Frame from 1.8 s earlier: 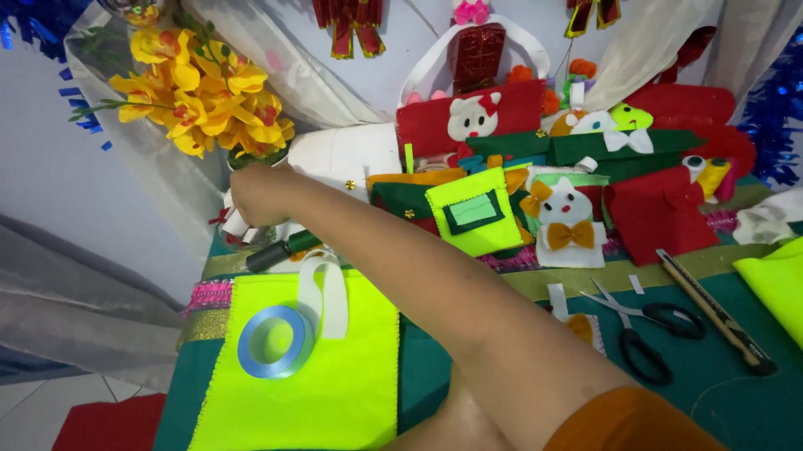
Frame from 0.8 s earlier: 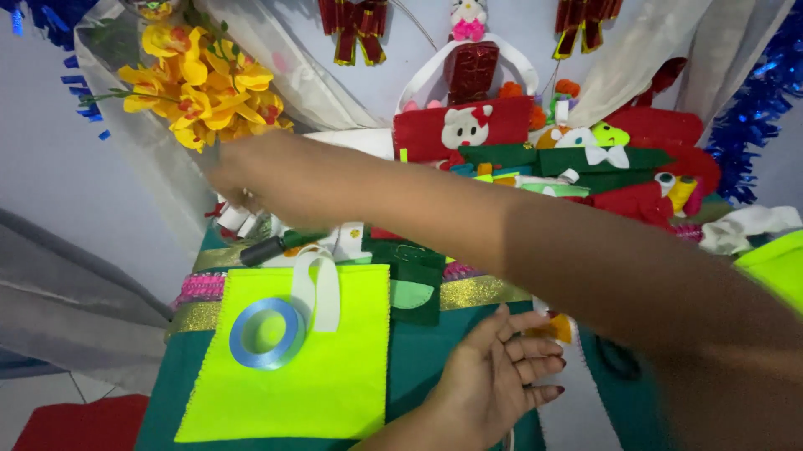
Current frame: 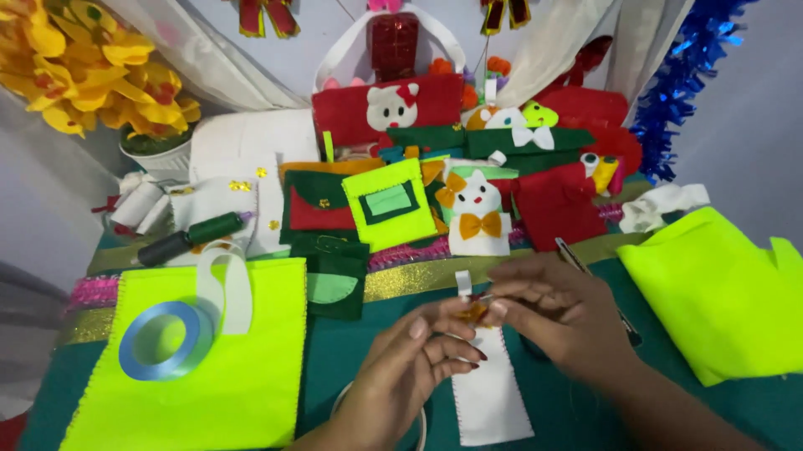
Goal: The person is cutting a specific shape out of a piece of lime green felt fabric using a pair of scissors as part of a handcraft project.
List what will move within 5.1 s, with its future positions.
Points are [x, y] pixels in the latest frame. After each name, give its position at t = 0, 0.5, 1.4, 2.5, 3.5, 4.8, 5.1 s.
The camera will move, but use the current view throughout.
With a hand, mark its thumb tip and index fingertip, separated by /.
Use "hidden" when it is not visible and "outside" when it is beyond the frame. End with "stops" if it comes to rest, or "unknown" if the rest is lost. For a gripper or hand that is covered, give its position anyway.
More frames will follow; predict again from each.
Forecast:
small silver metal clip: [483, 301] [483, 306] [480, 310] [471, 321] [463, 329] [470, 314] [481, 309]
left hand: [426, 317]/[466, 302] [457, 336]/[479, 299] [455, 341]/[479, 309] [450, 322]/[459, 283] [459, 334]/[450, 299] [446, 319]/[428, 279] [436, 312]/[442, 305]
right hand: [497, 308]/[493, 288] [493, 313]/[484, 298] [488, 321]/[485, 309] [492, 330]/[486, 318] [473, 333]/[464, 320] [485, 318]/[479, 315] [494, 313]/[490, 307]

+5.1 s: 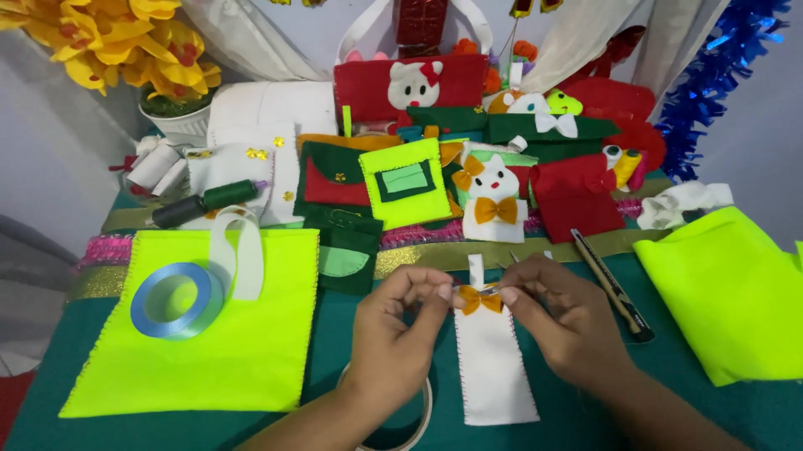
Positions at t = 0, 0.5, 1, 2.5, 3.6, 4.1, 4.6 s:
small silver metal clip: [491, 291] [549, 284] [510, 297] [554, 280] [589, 287] [543, 308] [548, 325]
dark green felt pouch with mint half-circle pocket: [344, 251] [344, 251] [344, 251] [360, 222] [435, 255] [443, 280] [461, 298]
left hand: [447, 288]/[453, 282] [445, 286]/[428, 283] [327, 215]/[326, 217] [344, 197]/[358, 184] [445, 307]/[441, 298] [462, 340]/[462, 358] [461, 315]/[454, 299]
right hand: [504, 294]/[500, 289] [561, 281]/[544, 282] [526, 287]/[519, 298] [576, 275]/[563, 277] [575, 291]/[574, 285] [557, 303]/[546, 304] [563, 317]/[550, 310]

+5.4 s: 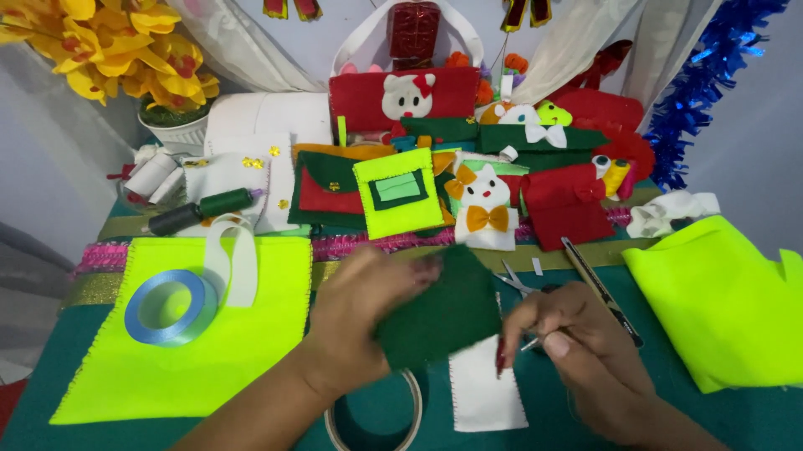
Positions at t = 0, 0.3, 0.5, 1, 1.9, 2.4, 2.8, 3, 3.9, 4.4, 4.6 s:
small silver metal clip: [531, 343] [546, 319] [525, 323] [537, 309] [523, 329] [501, 335] [489, 312] [504, 302] [483, 302] [479, 205] [505, 236]
dark green felt pouch with mint half-circle pocket: [442, 307] [432, 276] [444, 300] [463, 311] [479, 318] [482, 321] [480, 332] [487, 330] [471, 337] stops
left hand: [443, 327]/[431, 277] [419, 265]/[421, 242] [417, 264]/[436, 255] [395, 260]/[427, 254] [426, 304]/[445, 261] [439, 324]/[464, 281] [429, 316]/[437, 310] [432, 318]/[431, 314] [425, 322]/[450, 302] [378, 170]/[372, 150] [381, 162]/[381, 128]
right hand: [549, 326]/[532, 332] [562, 316]/[549, 315] [547, 313]/[529, 313] [553, 307]/[540, 301] [539, 328]/[535, 334] [516, 335]/[505, 331] [501, 306]/[494, 314] [516, 298]/[505, 306] [496, 301]/[490, 306] [491, 212]/[488, 210] [526, 235]/[514, 233]

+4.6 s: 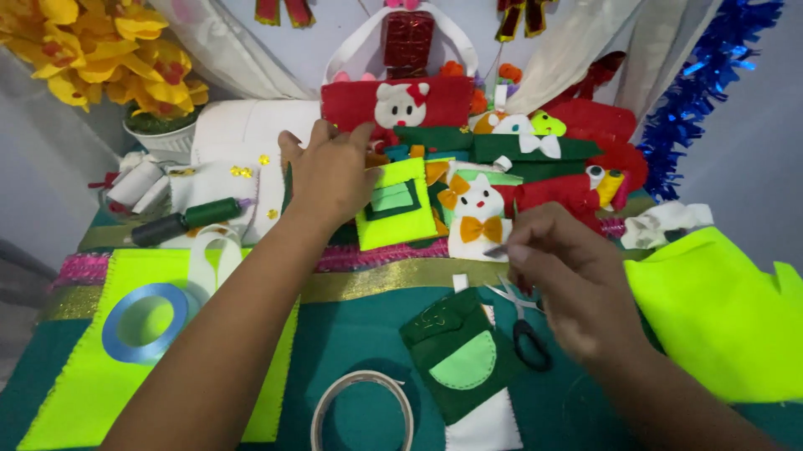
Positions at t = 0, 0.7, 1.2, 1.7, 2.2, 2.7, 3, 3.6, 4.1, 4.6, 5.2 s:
small silver metal clip: [497, 252] [545, 312] [486, 209] [417, 167] [441, 195] [441, 204] [441, 203] [439, 207] [436, 192] [440, 192] [443, 192]
small lime green felt pouch with pocket: [395, 203] [403, 204] [401, 205] [404, 205] [417, 206] [430, 214] [432, 214] [434, 215] [432, 205] [439, 208] [438, 210]
left hand: [372, 172]/[372, 138] [381, 189]/[375, 165] [382, 180]/[364, 153] [375, 185]/[340, 151] [413, 195]/[396, 176] [421, 199]/[419, 191] [424, 198]/[428, 199] [430, 211]/[421, 173] [425, 198]/[409, 159] [438, 200]/[419, 154] [438, 203]/[422, 166]
right hand: [518, 251]/[505, 249] [563, 315]/[557, 312] [466, 212]/[468, 214] [429, 167]/[425, 163] [451, 202]/[450, 195] [452, 209]/[448, 204] [451, 205]/[447, 201] [451, 211]/[452, 212] [450, 190]/[481, 164] [437, 197]/[446, 180] [450, 199]/[459, 179]

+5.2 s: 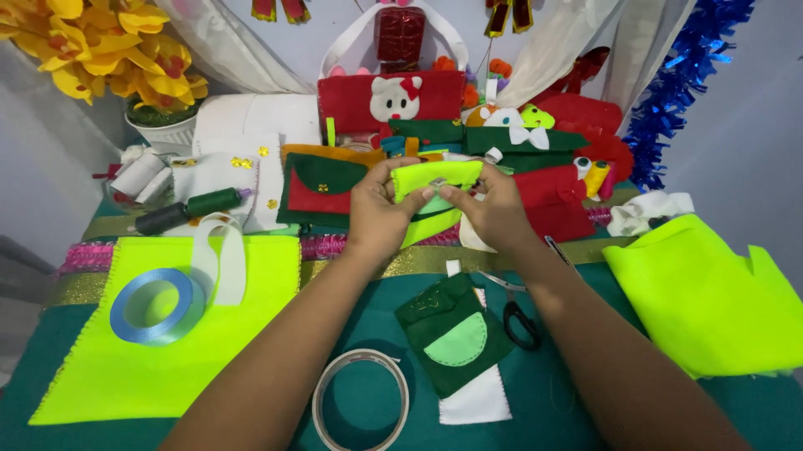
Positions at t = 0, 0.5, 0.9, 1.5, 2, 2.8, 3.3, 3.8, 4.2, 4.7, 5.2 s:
small silver metal clip: [438, 183] [358, 128] [382, 179] [306, 116] [335, 138] [385, 150] [421, 160] [369, 144] [331, 132] [286, 119] [371, 142]
small lime green felt pouch with pocket: [433, 198] [361, 149] [379, 199] [326, 139] [339, 160] [402, 182] [416, 169] [360, 135] [305, 136] [294, 135] [373, 162]
mint and orange felt half-circle pieces: hidden [420, 213] [420, 213] [412, 217] [452, 177] [424, 185] [434, 193] [379, 164] [327, 157] [319, 156] [378, 184]
dark green felt flower with orange center: hidden [406, 203] [406, 203] [406, 203] [406, 203] [406, 203] [406, 203] [406, 203] [394, 210] [394, 211] [495, 86]
left hand: [433, 193]/[417, 157] [343, 146]/[342, 123] [373, 196]/[379, 172] [296, 142]/[297, 125] [327, 155]/[337, 140] [399, 168]/[405, 172] [429, 190]/[420, 164] [371, 172]/[349, 124] [317, 167]/[297, 124] [312, 161]/[303, 137] [358, 188]/[355, 183]
right hand: [444, 190]/[453, 171] [532, 142]/[505, 150] [506, 163]/[503, 170] [423, 223]/[425, 212] [464, 194]/[474, 184] [440, 208]/[438, 205] [452, 196]/[453, 179] [471, 175]/[470, 154] [405, 201]/[391, 191] [390, 194]/[387, 188] [523, 63]/[531, 50]

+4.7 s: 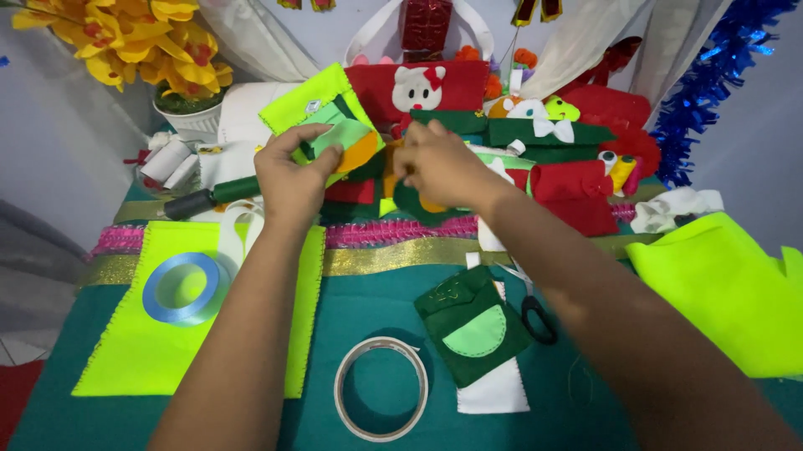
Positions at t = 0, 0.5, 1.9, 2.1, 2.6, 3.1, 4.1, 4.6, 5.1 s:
small silver metal clip: [312, 106] [397, 131] [384, 147] stops
small lime green felt pouch with pocket: [320, 123] [397, 151] [383, 166] [387, 161] [383, 160] [380, 159] [384, 166] stops
mint and orange felt half-circle pieces: [348, 144] [406, 174] [394, 192] [398, 185] [391, 189] [394, 190] [381, 199] [357, 214] [359, 224]
dark green felt flower with orange center: [420, 200] [542, 76] [488, 176] [491, 170] [441, 189] [447, 182] [434, 204] [445, 204] [445, 204]
left hand: [337, 149]/[328, 125] [381, 177]/[379, 172] [391, 213]/[385, 177] [394, 206]/[383, 170] [387, 208]/[372, 160] [385, 195]/[362, 163] [367, 191]/[363, 168] [337, 224]/[344, 179] [349, 224]/[351, 213]
right hand: [411, 184]/[409, 178] [556, 52]/[565, 39] [450, 154]/[460, 134] [450, 138]/[464, 115] [455, 173]/[443, 151] [455, 162]/[444, 150] [441, 198]/[442, 194] [455, 194]/[455, 188] [555, 257]/[544, 235]

